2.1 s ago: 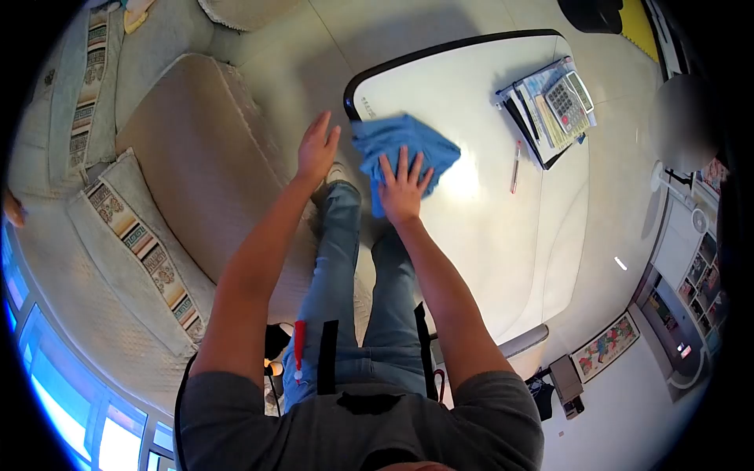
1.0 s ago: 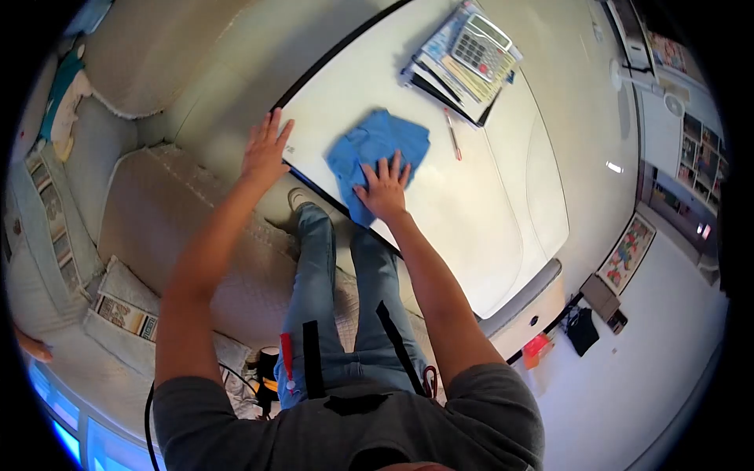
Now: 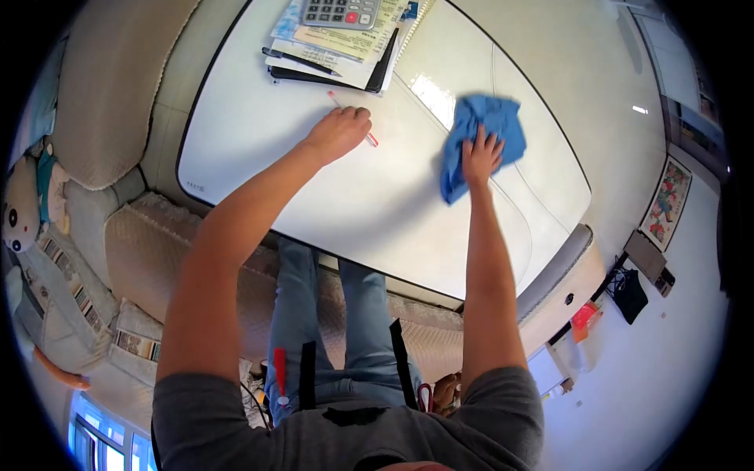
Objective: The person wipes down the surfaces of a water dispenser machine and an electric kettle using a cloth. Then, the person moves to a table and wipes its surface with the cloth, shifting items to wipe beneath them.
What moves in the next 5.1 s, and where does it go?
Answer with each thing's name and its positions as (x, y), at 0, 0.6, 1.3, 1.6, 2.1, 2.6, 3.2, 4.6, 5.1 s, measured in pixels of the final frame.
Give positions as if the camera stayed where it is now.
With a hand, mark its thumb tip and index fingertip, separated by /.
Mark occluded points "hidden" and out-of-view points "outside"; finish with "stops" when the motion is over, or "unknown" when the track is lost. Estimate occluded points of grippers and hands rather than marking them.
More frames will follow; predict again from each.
blue cloth: (483, 139) (397, 126) (302, 214) (326, 194) (251, 156) (218, 121) (215, 94) outside (238, 77)
red and clear pen: (355, 120) (278, 145) (340, 123) stops
left hand: (351, 131)/(357, 123) (264, 151)/(266, 148) (332, 134)/(342, 122) (262, 145)/(269, 119) (196, 215)/(185, 182) (199, 222)/(188, 184) (172, 215)/(170, 194) (140, 82)/(152, 71) (155, 48)/(168, 41)
right hand: (463, 140)/(479, 125) (359, 147)/(374, 120) (306, 228)/(291, 211) (360, 203)/(362, 173) (259, 199)/(238, 178) (210, 158)/(201, 131) (190, 124)/(194, 90) outside (201, 96)/(219, 66)

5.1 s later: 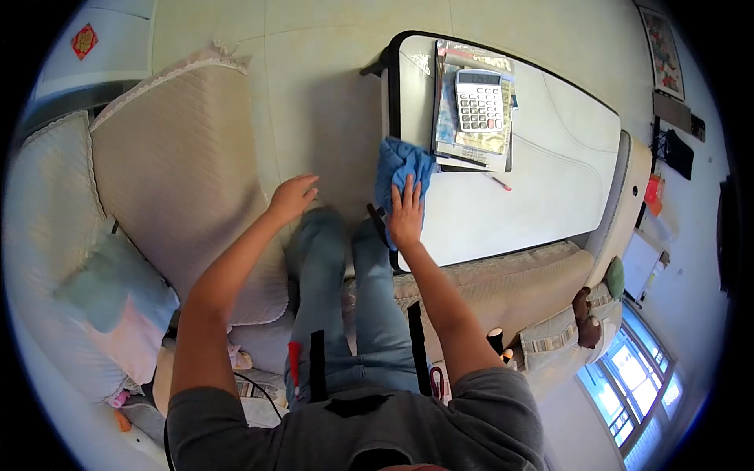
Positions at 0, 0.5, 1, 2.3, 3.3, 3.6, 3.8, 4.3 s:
blue cloth: (403, 179) (400, 138) (443, 225) (443, 225) (465, 85) (438, 149) (431, 148) (422, 66)
stack of books and papers with calculator: (474, 108) (474, 108) (474, 108) (530, 145) (526, 135) stops
left hand: (314, 191)/(314, 178) (380, 115)/(373, 98) (453, 102)/(424, 90) (530, 157)/(511, 135) (407, 161)/(397, 113) (403, 161)/(398, 114) (385, 154)/(391, 115) (350, 175)/(342, 157)
right hand: (394, 209)/(395, 181) (394, 170)/(394, 147) (459, 238)/(467, 224) (555, 173)/(560, 168) (444, 82)/(458, 63) (415, 169)/(418, 145) (401, 172)/(402, 148) (388, 75)/(388, 53)

